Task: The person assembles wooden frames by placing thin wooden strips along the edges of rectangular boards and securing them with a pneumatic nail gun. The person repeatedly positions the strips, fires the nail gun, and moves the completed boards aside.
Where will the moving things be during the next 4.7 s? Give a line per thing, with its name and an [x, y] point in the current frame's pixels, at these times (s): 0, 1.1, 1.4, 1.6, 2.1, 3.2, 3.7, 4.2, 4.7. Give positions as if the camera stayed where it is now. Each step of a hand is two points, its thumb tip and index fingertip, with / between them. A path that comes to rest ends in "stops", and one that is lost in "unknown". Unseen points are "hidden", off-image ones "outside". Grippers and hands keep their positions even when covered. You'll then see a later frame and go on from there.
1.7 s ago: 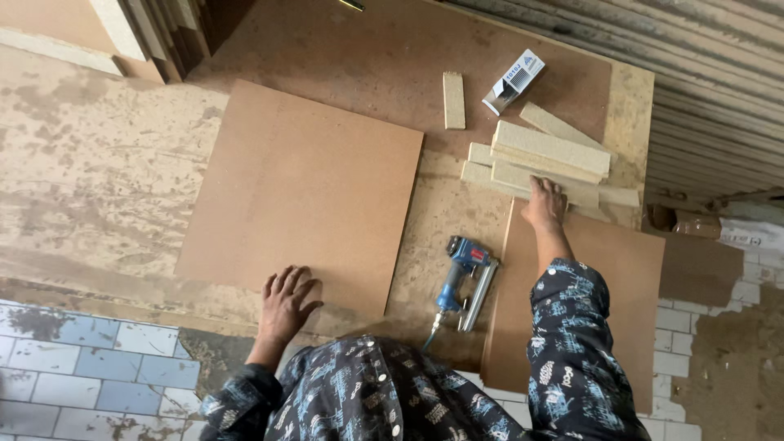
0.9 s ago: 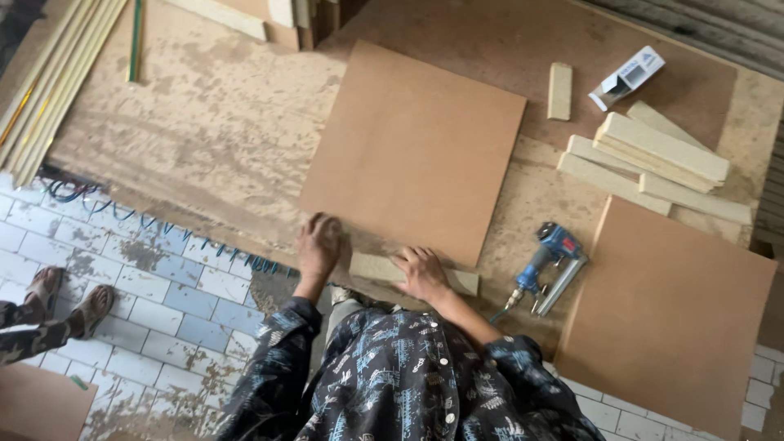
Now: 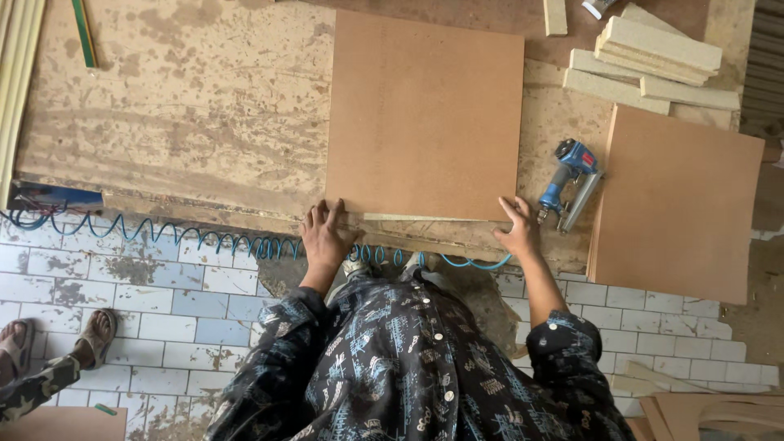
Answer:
square brown fiberboard panel: [425, 116] [426, 97] [430, 100] [430, 104] [422, 113] [427, 112] [428, 112] [427, 116] [423, 117]
blue pneumatic nail gun: [570, 179] [570, 179] [570, 179] [569, 167] [483, 214] [539, 234] [538, 235] [484, 249] [493, 246]
left hand: [359, 226]/[338, 199] [363, 196]/[340, 183] [363, 198]/[341, 183] [362, 203]/[341, 189] [356, 210]/[336, 196] [358, 212]/[341, 199] [358, 213]/[344, 200] [364, 214]/[343, 200] [359, 215]/[338, 202]
right hand: [493, 228]/[501, 196] [483, 207]/[499, 185] [499, 201]/[526, 182] [535, 187]/[573, 168] [480, 235]/[486, 225] [528, 252]/[532, 246] [527, 250]/[534, 245] [487, 268]/[488, 254] [495, 269]/[495, 261]

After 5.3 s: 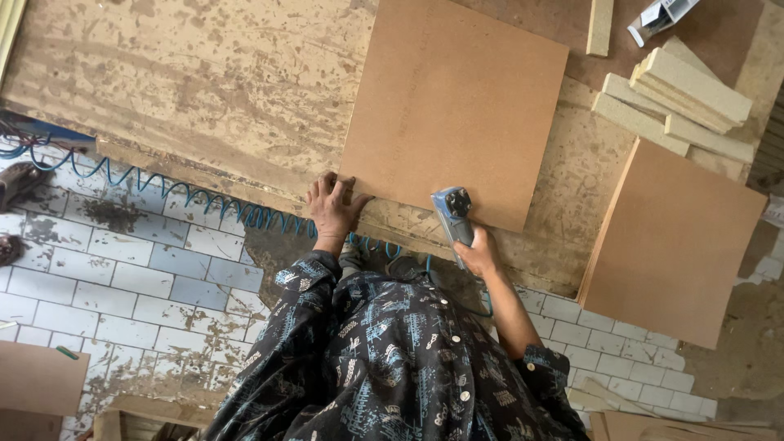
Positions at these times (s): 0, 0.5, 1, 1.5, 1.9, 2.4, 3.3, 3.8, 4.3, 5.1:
square brown fiberboard panel: [454, 108] [456, 105] [460, 114] [480, 109] [483, 97] [488, 54] [495, 71] [513, 52] [516, 69] [522, 78]
blue pneumatic nail gun: [454, 217] [477, 220] [568, 211] [654, 211] stops
pale wooden strip: [639, 125] [639, 125] [639, 125] [639, 125] [639, 125] [639, 125] [526, 209] [496, 184] [496, 184] [501, 189]
left hand: [368, 200]/[350, 183] [368, 195]/[350, 179] [368, 198]/[348, 175] [432, 228]/[424, 212] [452, 209]/[441, 218] [386, 79]/[371, 69] [388, 130]/[373, 117] [391, 124]/[378, 100] [422, 179]/[392, 122] [433, 175]/[412, 151]
right hand: [455, 244]/[458, 236] [477, 243]/[480, 237] [551, 232]/[576, 214] [516, 202]/[532, 199] [536, 204]/[536, 190] [667, 162]/[691, 146] [500, 226]/[504, 191] [560, 170]/[595, 161] [552, 206]/[579, 179] [549, 208]/[574, 192]

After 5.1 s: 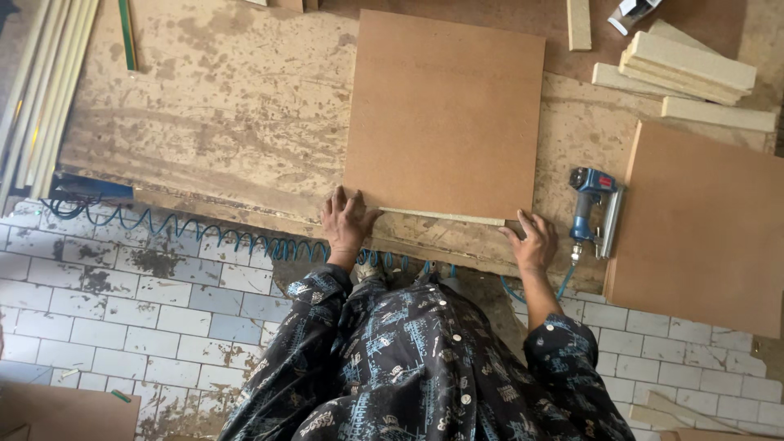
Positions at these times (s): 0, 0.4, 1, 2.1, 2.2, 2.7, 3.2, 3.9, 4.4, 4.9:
square brown fiberboard panel: [446, 116] [450, 116] [442, 117] [430, 123] [432, 124] [429, 131] [430, 131] [460, 145] [451, 143] [427, 161]
blue pneumatic nail gun: [594, 206] [594, 206] [594, 206] [588, 202] [563, 221] [446, 232] [477, 234] [609, 225] [639, 234] [639, 234]
pale wooden strip: [442, 217] [444, 216] hidden hidden hidden hidden hidden hidden [405, 218] [359, 226]
left hand: [379, 212]/[356, 192] [379, 213]/[362, 196] [378, 215]/[361, 202] [418, 238]/[413, 216] [415, 237]/[413, 219] [412, 241]/[411, 226] [413, 241]/[412, 225] [422, 254]/[418, 235] [426, 221]/[432, 221] [428, 246]/[429, 244]
right hand: [500, 230]/[521, 212] [506, 228]/[525, 213] [507, 220]/[526, 209] [564, 219]/[583, 213] [548, 237]/[556, 229] [451, 255]/[460, 250] [480, 255]/[487, 253] [570, 222]/[606, 206] [520, 221]/[540, 199] [524, 202]/[553, 185]

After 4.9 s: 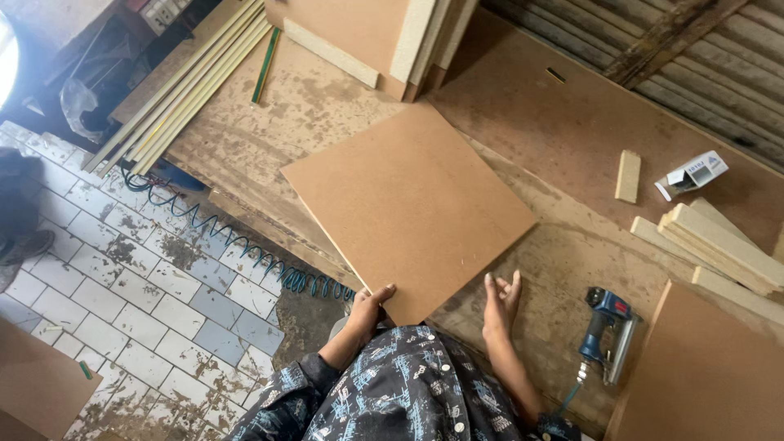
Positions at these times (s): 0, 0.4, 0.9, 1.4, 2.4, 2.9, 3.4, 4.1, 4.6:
square brown fiberboard panel: [410, 208] [370, 226] [226, 127] outside hidden hidden hidden hidden hidden
square brown fiberboard panel: [713, 386] [713, 386] [713, 386] [713, 386] [624, 408] [615, 422] [639, 416] [711, 413] outside
pale wooden strip: [333, 246] [308, 261] [180, 167] outside hidden hidden hidden hidden hidden
pale wooden strip: [733, 246] [733, 246] [733, 246] [733, 246] [733, 246] [730, 294] [650, 274] [492, 244] [457, 267]
left hand: [389, 287]/[391, 288] [371, 310]/[380, 308] [241, 182]/[254, 186] outside [446, 215]/[458, 201] [632, 247]/[679, 228] [559, 218]/[585, 207] [421, 227]/[441, 209] [409, 239]/[429, 226]
right hand: [487, 277]/[516, 271] [460, 276]/[472, 258] [361, 197]/[361, 187] [445, 273]/[439, 268] [524, 389]/[541, 437] outside [545, 432]/outside outside outside

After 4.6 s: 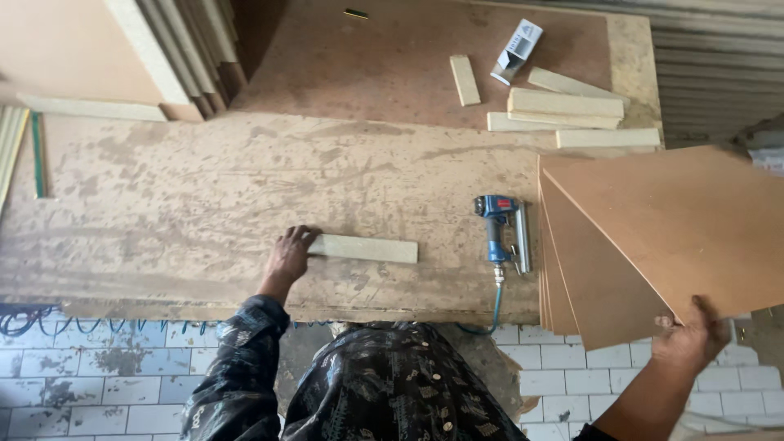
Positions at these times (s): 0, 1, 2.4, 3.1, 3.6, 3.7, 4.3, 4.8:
square brown fiberboard panel: [686, 227] [274, 174] [270, 184] [278, 179] [301, 175] [306, 172] [279, 187] [274, 198]
blue pneumatic nail gun: [502, 228] [502, 228] [502, 228] [502, 228] [502, 228] [502, 228] [445, 244] [343, 286]
pale wooden strip: [363, 249] [341, 265] [334, 272] hidden hidden hidden hidden hidden
left hand: [310, 253]/[320, 229] [245, 237]/[227, 232] [273, 280]/[239, 271] [275, 274]/[241, 269] [279, 275]/[242, 264] [283, 276]/[244, 260] [317, 292]/[314, 259] [318, 301]/[313, 265]
right hand: [690, 299]/[699, 297] [411, 251]/[396, 235] [397, 270]/[402, 245] [399, 267]/[405, 247] [408, 261]/[420, 241] [434, 243]/[448, 223] [434, 259]/[446, 252] [350, 307]/[355, 293]

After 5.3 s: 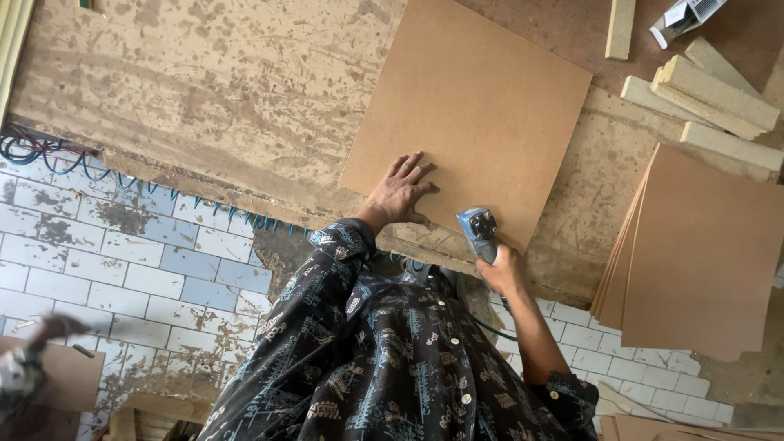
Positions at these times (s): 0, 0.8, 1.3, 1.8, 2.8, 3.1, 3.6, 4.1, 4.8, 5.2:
square brown fiberboard panel: [468, 125] [477, 165] [477, 165] [466, 162] [527, 116] [552, 96] [570, 72] [576, 70] [558, 67] [540, 55]
blue pneumatic nail gun: [479, 235] [635, 197] stops
pale wooden strip: hidden hidden [425, 211] [363, 176] hidden hidden hidden hidden hidden hidden
bunch of pale wooden strips: [720, 96] [720, 96] [720, 96] [720, 96] [720, 96] [720, 96] [720, 96] [720, 96] outside outside
left hand: [424, 225]/[437, 188] [399, 245]/[397, 209] [378, 275]/[367, 244] [414, 228]/[409, 218] [396, 148]/[390, 126] [409, 142]/[401, 119] [466, 135]/[439, 121] [525, 176]/[524, 185] [528, 175]/[530, 184] [495, 163]/[495, 164]
right hand: [479, 257]/[490, 251] [501, 232]/[519, 220] [493, 216]/[500, 209] [478, 214]/[471, 207] [577, 202]/[579, 204] [596, 205]/[621, 202] [723, 313]/[758, 364] outside [739, 195]/[772, 170] [699, 234]/[709, 234]

